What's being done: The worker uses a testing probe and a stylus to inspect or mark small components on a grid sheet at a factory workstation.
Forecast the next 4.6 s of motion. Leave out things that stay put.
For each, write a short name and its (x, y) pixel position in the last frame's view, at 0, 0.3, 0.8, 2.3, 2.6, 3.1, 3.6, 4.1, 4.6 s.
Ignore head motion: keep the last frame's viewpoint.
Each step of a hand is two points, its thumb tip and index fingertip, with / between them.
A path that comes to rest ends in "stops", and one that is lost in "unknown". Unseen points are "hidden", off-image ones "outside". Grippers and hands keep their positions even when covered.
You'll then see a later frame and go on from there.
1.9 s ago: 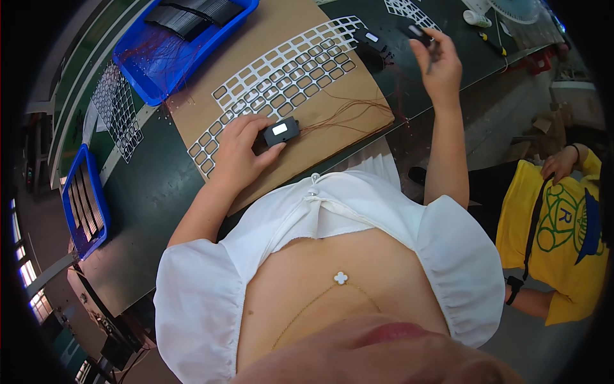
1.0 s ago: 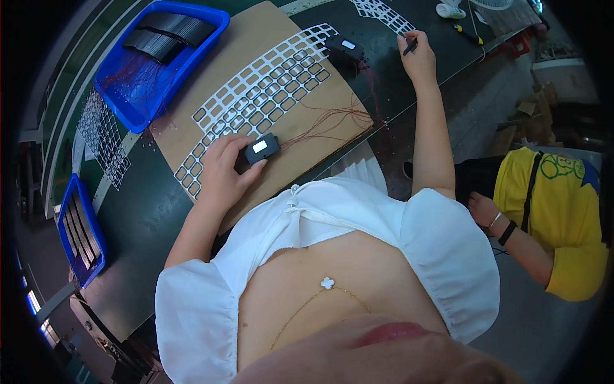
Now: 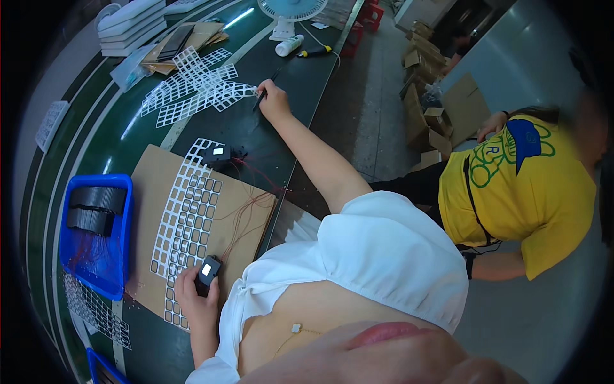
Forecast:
teal tweezers: (259, 100) (256, 98) (259, 93) (249, 112) (208, 161) (184, 211) (192, 198) (193, 225) (195, 226)
black wired speaker module: (208, 270) (207, 273) (208, 270) (211, 263) (213, 253) (221, 250) stops
empty white grid sheet: (206, 101) (204, 104) (203, 105) (196, 139) stops
left hand: (212, 285)/(198, 272) (213, 285)/(198, 272) (214, 283)/(198, 271) (214, 280)/(200, 270) (210, 270)/(197, 263) (202, 272)/(193, 266) (192, 268)/(181, 251) (199, 277)/(190, 259) (198, 279)/(190, 258)
right hand: (264, 94)/(261, 91) (261, 88)/(261, 85) (263, 90)/(264, 86) (229, 113)/(225, 103) (201, 164)/(195, 160) (179, 221)/(177, 219) (186, 209)/(185, 206) (187, 235)/(187, 234) (189, 236)/(187, 233)

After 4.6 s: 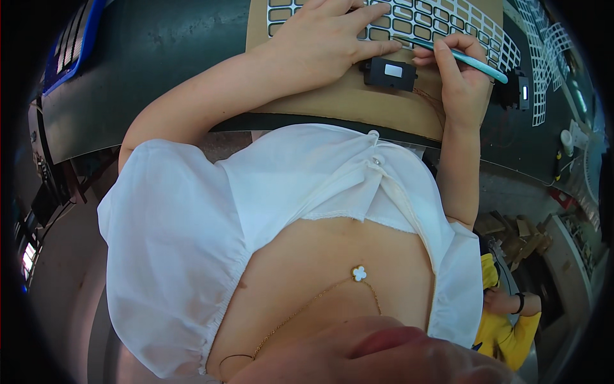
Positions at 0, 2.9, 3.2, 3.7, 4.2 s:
teal tweezers: (457, 56) (456, 78) (458, 81) (461, 79) (458, 91)
small black rectangular gasket: (403, 27) (391, 62) (393, 62) (392, 59) hidden
right hand: (438, 42)/(439, 38) (461, 81)/(455, 67) (461, 82)/(455, 67) (457, 76)/(452, 64) (454, 84)/(454, 81)

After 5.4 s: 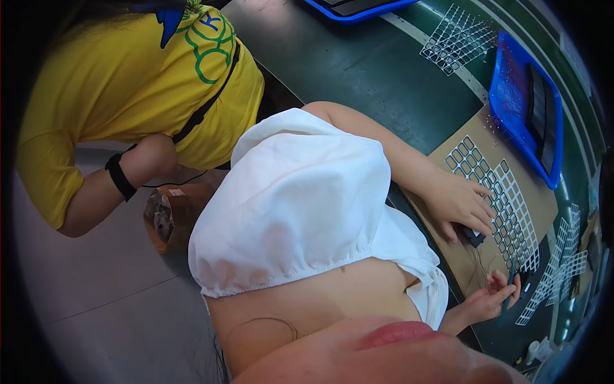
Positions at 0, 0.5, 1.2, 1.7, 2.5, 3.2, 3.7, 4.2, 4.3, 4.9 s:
teal tweezers: (508, 288) (487, 256) (517, 316) (515, 354) (518, 333) (520, 316) (504, 330) (498, 319) (499, 319) (492, 318)
black wired speaker module: (473, 235) (473, 235) (529, 295) (534, 352) hidden (530, 296) (528, 288) stops
black wired speaker module: hidden hidden hidden hidden (502, 279) (502, 279) (507, 310) (504, 306) (503, 306) (497, 304)
black wired speaker module: hidden hidden (472, 234) (464, 222) (465, 228) stops
left hand: (457, 239)/(481, 233) (458, 231)/(471, 218) (459, 229)/(472, 219) (452, 220)/(471, 215) (454, 220)/(471, 217) stops
right hand: (511, 282)/(514, 274) (471, 250)/(487, 237) (523, 305)/(537, 299) (524, 352)/(528, 360) unknown

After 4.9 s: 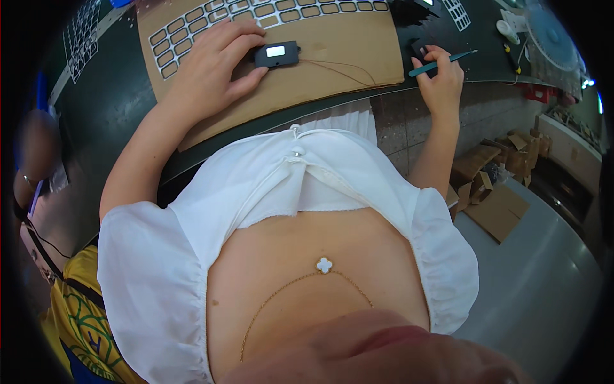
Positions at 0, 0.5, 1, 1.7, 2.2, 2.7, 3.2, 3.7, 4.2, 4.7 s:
teal tweezers: (438, 63) (370, 58) outside outside outside outside (369, 50) (359, 47) (357, 52) (360, 57)
black wired speaker module: (422, 51) (322, 44) (282, 51) (288, 52) (290, 55) (293, 49) (287, 52) (287, 51) hidden hidden
small black rectangular gasket: hidden hidden hidden hidden hidden hidden (305, 45) (292, 48) (292, 51) (294, 55)
left hand: (256, 63)/(260, 40) (269, 73)/(264, 48) (280, 69)/(267, 34) (280, 65)/(269, 32) (281, 64)/(270, 30) (283, 65)/(273, 31) (279, 73)/(273, 43) (276, 74)/(263, 53) unknown
right hand: (419, 62)/(430, 58) (339, 53)/(353, 52) (328, 3)/outside outside outside outside (370, 44)/(373, 41) (359, 41)/(362, 40) (360, 47)/(361, 45) unknown

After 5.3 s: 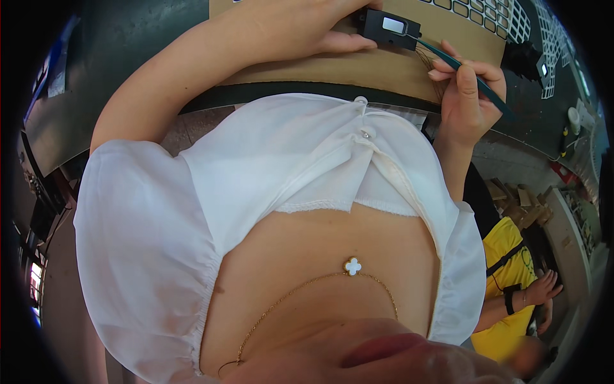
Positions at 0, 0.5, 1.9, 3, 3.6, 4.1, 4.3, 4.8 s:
teal tweezers: (463, 72) (463, 74) (513, 123) (505, 40) (498, 43) (497, 43) (495, 43) (492, 98)
black wired speaker module: (392, 29) (393, 30) (519, 74) (542, 96) stops
small black rectangular gasket: hidden hidden hidden outside outside outside outside (441, 25)
left hand: (369, 47)/(363, 17) (371, 47)/(372, 14) (375, 39)/(394, 11) (401, 55)/(423, 7) (404, 65)/(422, 15) (399, 63)/(417, 9) (397, 59)/(415, 16) (385, 53)/(383, 21)
right hand: (466, 69)/(467, 65) (465, 70)/(468, 67) (498, 72)/(522, 67) (494, 18)/(485, 8) (484, 16)/(485, 19) (482, 18)/(483, 21) (482, 18)/(486, 20) (494, 82)/(505, 93)

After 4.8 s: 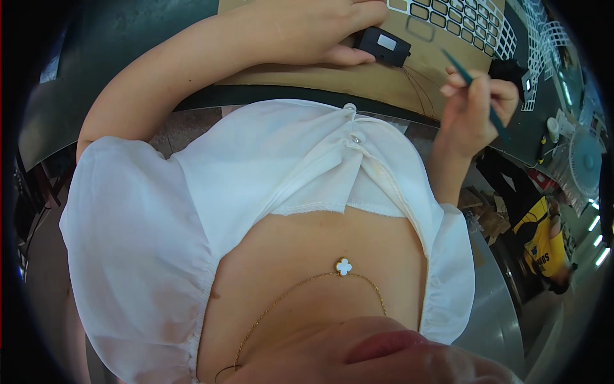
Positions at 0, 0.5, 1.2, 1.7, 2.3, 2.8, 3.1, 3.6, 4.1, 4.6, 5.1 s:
teal tweezers: (475, 92) (444, 93) (443, 91) (442, 90) (443, 90) (444, 91) (443, 88) (460, 92) (431, 68) (543, 133) (531, 99)
black wired speaker module: (386, 45) (378, 44) (380, 44) (379, 43) (378, 43) (377, 43) (378, 43) (378, 45) (379, 38) (543, 95) hidden
small black rectangular gasket: (420, 29) (383, 44) (382, 42) (380, 40) (378, 41) (379, 40) (380, 38) hidden hidden hidden hidden
left hand: (370, 60)/(365, 30) (364, 66)/(352, 35) (366, 71)/(356, 43) (367, 72)/(354, 43) unknown
right hand: (476, 77)/(487, 86) (439, 79)/(452, 88) (439, 78)/(452, 84) (439, 78)/(447, 83) (438, 78)/(443, 82) (440, 73)/(445, 80) (439, 72)/(445, 79) (468, 83)/(470, 89) (412, 61)/(416, 42) (530, 98)/(546, 100) (562, 136)/(524, 58)

